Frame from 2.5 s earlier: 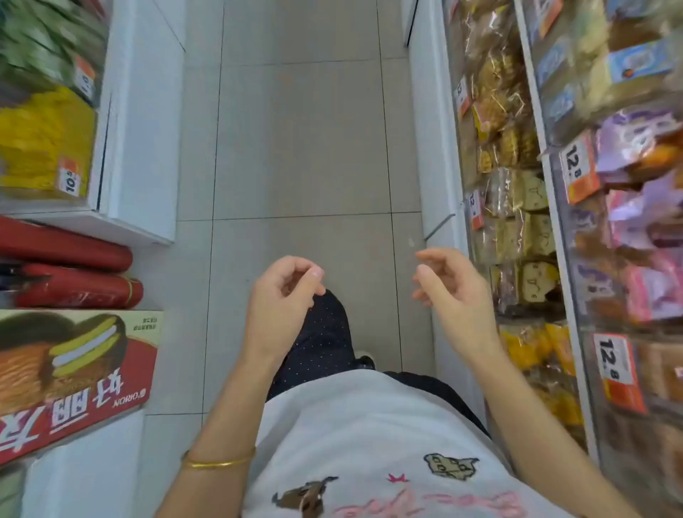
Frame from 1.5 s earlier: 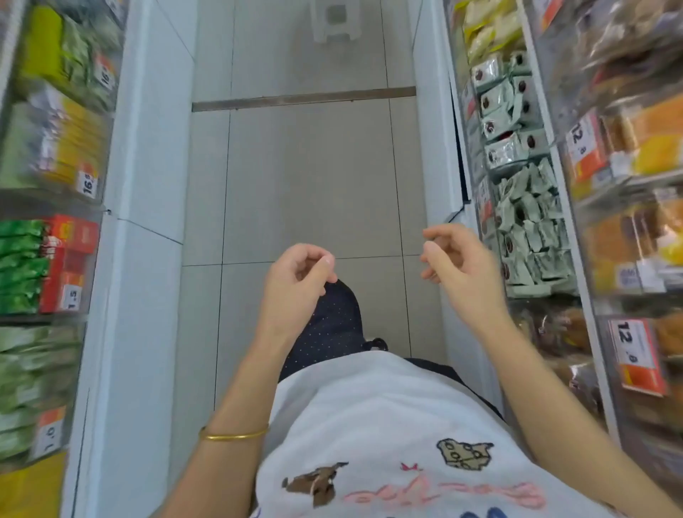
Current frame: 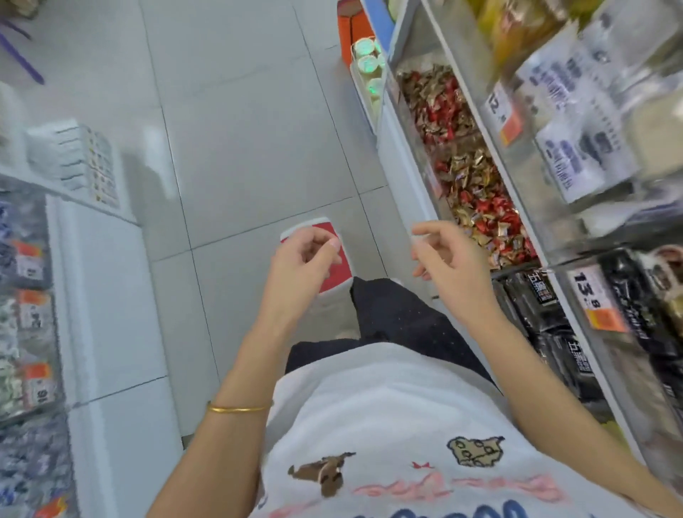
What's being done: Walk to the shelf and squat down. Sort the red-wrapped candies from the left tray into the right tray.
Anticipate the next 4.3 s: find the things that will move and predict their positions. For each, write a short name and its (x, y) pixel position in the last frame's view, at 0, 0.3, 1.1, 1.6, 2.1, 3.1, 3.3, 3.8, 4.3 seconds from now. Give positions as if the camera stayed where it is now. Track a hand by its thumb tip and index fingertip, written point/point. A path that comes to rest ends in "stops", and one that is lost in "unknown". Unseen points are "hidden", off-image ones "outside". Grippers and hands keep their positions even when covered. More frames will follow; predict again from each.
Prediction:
gold-wrapped candy: hidden hidden hidden hidden hidden hidden hidden (436, 81) (394, 80)
left hand: (333, 240)/(340, 244) (375, 67)/(379, 72) outside (414, 89)/(412, 93) (410, 123)/(409, 125) (405, 99)/(408, 97) (404, 90)/(408, 87) (395, 77)/(401, 72) (375, 76)/(379, 74)
right hand: (418, 241)/(411, 230) (451, 105)/(446, 98) outside (436, 127)/(438, 121) (422, 152)/(424, 146) (439, 93)/(436, 87) (440, 91)/(441, 80) (439, 77)/(438, 78) (390, 84)/(396, 80)

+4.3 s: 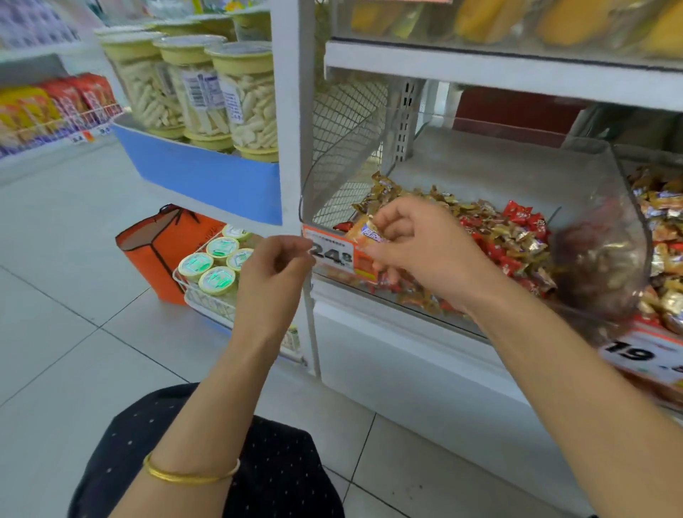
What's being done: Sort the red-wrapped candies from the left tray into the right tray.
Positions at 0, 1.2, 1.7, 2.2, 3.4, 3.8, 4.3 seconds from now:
red-wrapped candy: hidden (433, 245) (435, 241) outside hidden hidden hidden
left hand: (305, 257)/(316, 244) (378, 226)/(382, 222) (400, 225)/(401, 222) (524, 271)/(523, 257) (645, 308)/(628, 281) (531, 246)/(523, 243) (474, 227)/(469, 226)
right hand: (361, 247)/(370, 230) (460, 215)/(449, 217) (434, 238)/(441, 235) outside outside (589, 196)/(558, 184) (475, 246)/(484, 221)

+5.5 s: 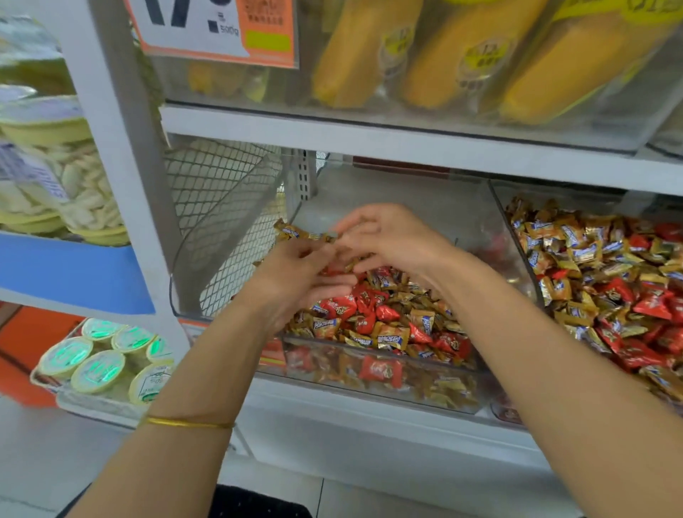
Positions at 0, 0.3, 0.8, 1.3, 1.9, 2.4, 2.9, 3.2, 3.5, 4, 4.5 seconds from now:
handful of red-wrapped candies: hidden (344, 285) (394, 270) (381, 302) (425, 294) (415, 328) (410, 321) (402, 325) (410, 322) (588, 272) outside
handful of red-wrapped candies: hidden hidden (326, 287) (328, 300) (366, 317) (370, 323) (371, 297) (361, 296) (355, 290) (464, 268) (665, 300)
left hand: (333, 245)/(342, 252) (289, 265)/(303, 230) (338, 301)/(349, 291) (335, 316)/(340, 307) (377, 319)/(377, 308) (378, 339)/(377, 318) (386, 308)/(389, 280) (375, 305)/(377, 278) (374, 297)/(377, 280) (493, 280)/(513, 261) (659, 314)/(678, 240)
right hand: (341, 243)/(334, 232) (337, 308)/(325, 272) (382, 268)/(375, 259) (371, 316)/(364, 298) (419, 296)/(410, 292) (422, 355)/(398, 313) (419, 337)/(387, 310) (399, 350)/(368, 317) (396, 338)/(380, 326) (584, 279)/(580, 250) outside

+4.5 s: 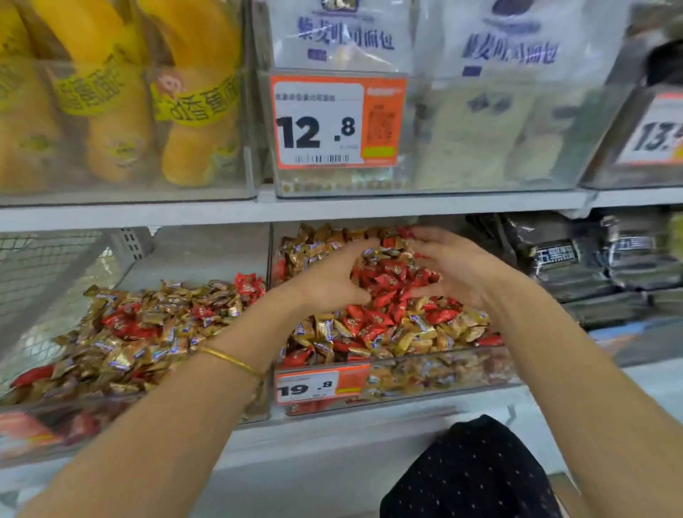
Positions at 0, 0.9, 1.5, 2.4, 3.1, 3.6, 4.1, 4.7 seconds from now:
handful of red-wrapped candies: hidden (209, 369) (133, 348) (76, 348) (31, 366) (29, 346) (75, 358) (101, 309)
handful of red-wrapped candies: hidden hidden hidden (31, 347) outside outside (39, 332) (79, 307)
left hand: (370, 297)/(377, 241) (200, 381)/(225, 368) (164, 328)/(162, 329) (89, 335)/(110, 333) (29, 335)/(45, 329) (24, 347)/(62, 342) (53, 372)/(59, 352) (107, 302)/(119, 292)
right hand: (406, 246)/(406, 234) (249, 376)/(242, 361) (173, 369)/(165, 371) (113, 341)/(127, 347) (65, 397)/(54, 398) (97, 354)/(109, 348) (107, 389)/(117, 372) (156, 306)/(156, 295)

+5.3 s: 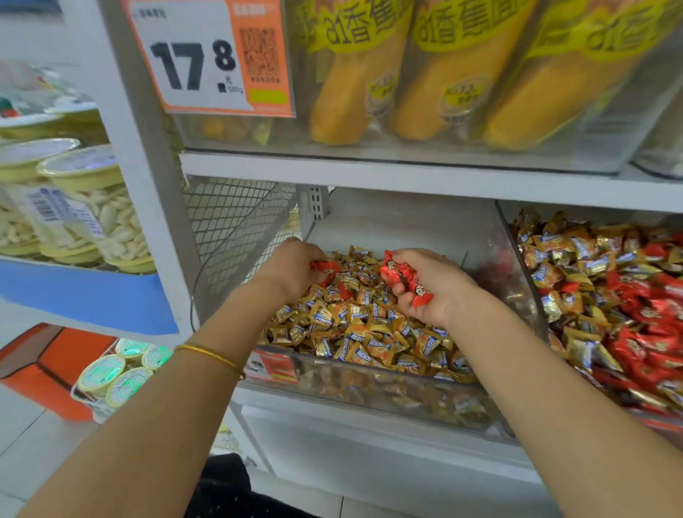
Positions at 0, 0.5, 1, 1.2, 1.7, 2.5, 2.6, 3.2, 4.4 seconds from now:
handful of red-wrapped candies: (403, 279) outside outside outside hidden hidden hidden hidden hidden
handful of red-wrapped candies: (324, 270) (556, 302) outside outside hidden hidden hidden hidden hidden
small bunch of red-wrapped candies: hidden hidden hidden hidden (325, 278) (323, 273) (330, 272) (305, 271) (350, 283)
left hand: (325, 273)/(327, 260) (514, 290)/(504, 293) (659, 298)/(668, 222) (568, 280)/(608, 247) (292, 278)/(309, 261) (270, 278)/(286, 259) (272, 279)/(291, 265) (311, 253)/(318, 252) (354, 270)/(355, 259)
right hand: (387, 261)/(386, 261) (579, 269)/(573, 258) outside outside/(672, 252) (361, 260)/(349, 256) (325, 282)/(324, 278) (326, 270)/(330, 267) (402, 249)/(377, 241) (433, 242)/(421, 241)

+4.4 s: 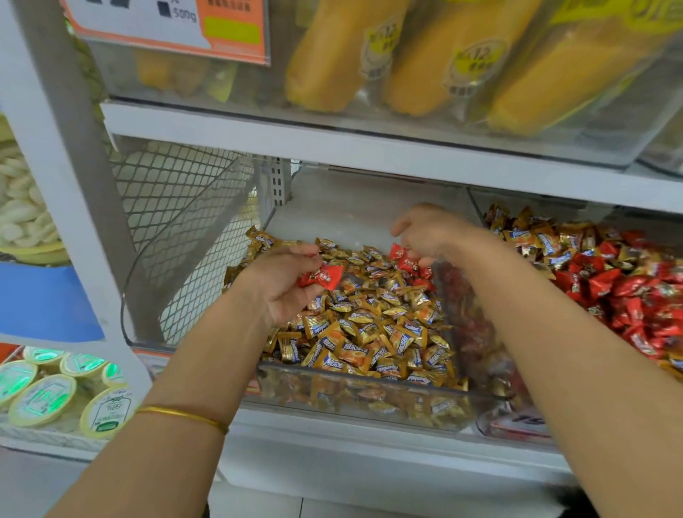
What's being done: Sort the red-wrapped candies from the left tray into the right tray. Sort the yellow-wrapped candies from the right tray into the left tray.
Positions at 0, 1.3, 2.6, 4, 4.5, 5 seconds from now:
small bunch of red-wrapped candies: (321, 278) (282, 266) (248, 268) hidden hidden hidden
small bunch of red-wrapped candies: (409, 263) (346, 274) (386, 311) hidden hidden hidden
left hand: (325, 263)/(327, 251) (283, 253)/(287, 236) (250, 252)/(257, 232) (330, 256)/(368, 236) (227, 244)/(256, 222) (249, 236)/(274, 218)
right hand: (408, 234)/(394, 233) (329, 277)/(327, 272) (388, 320)/(380, 307) (552, 286)/(489, 251) (288, 329)/(275, 296) (351, 360)/(327, 291)

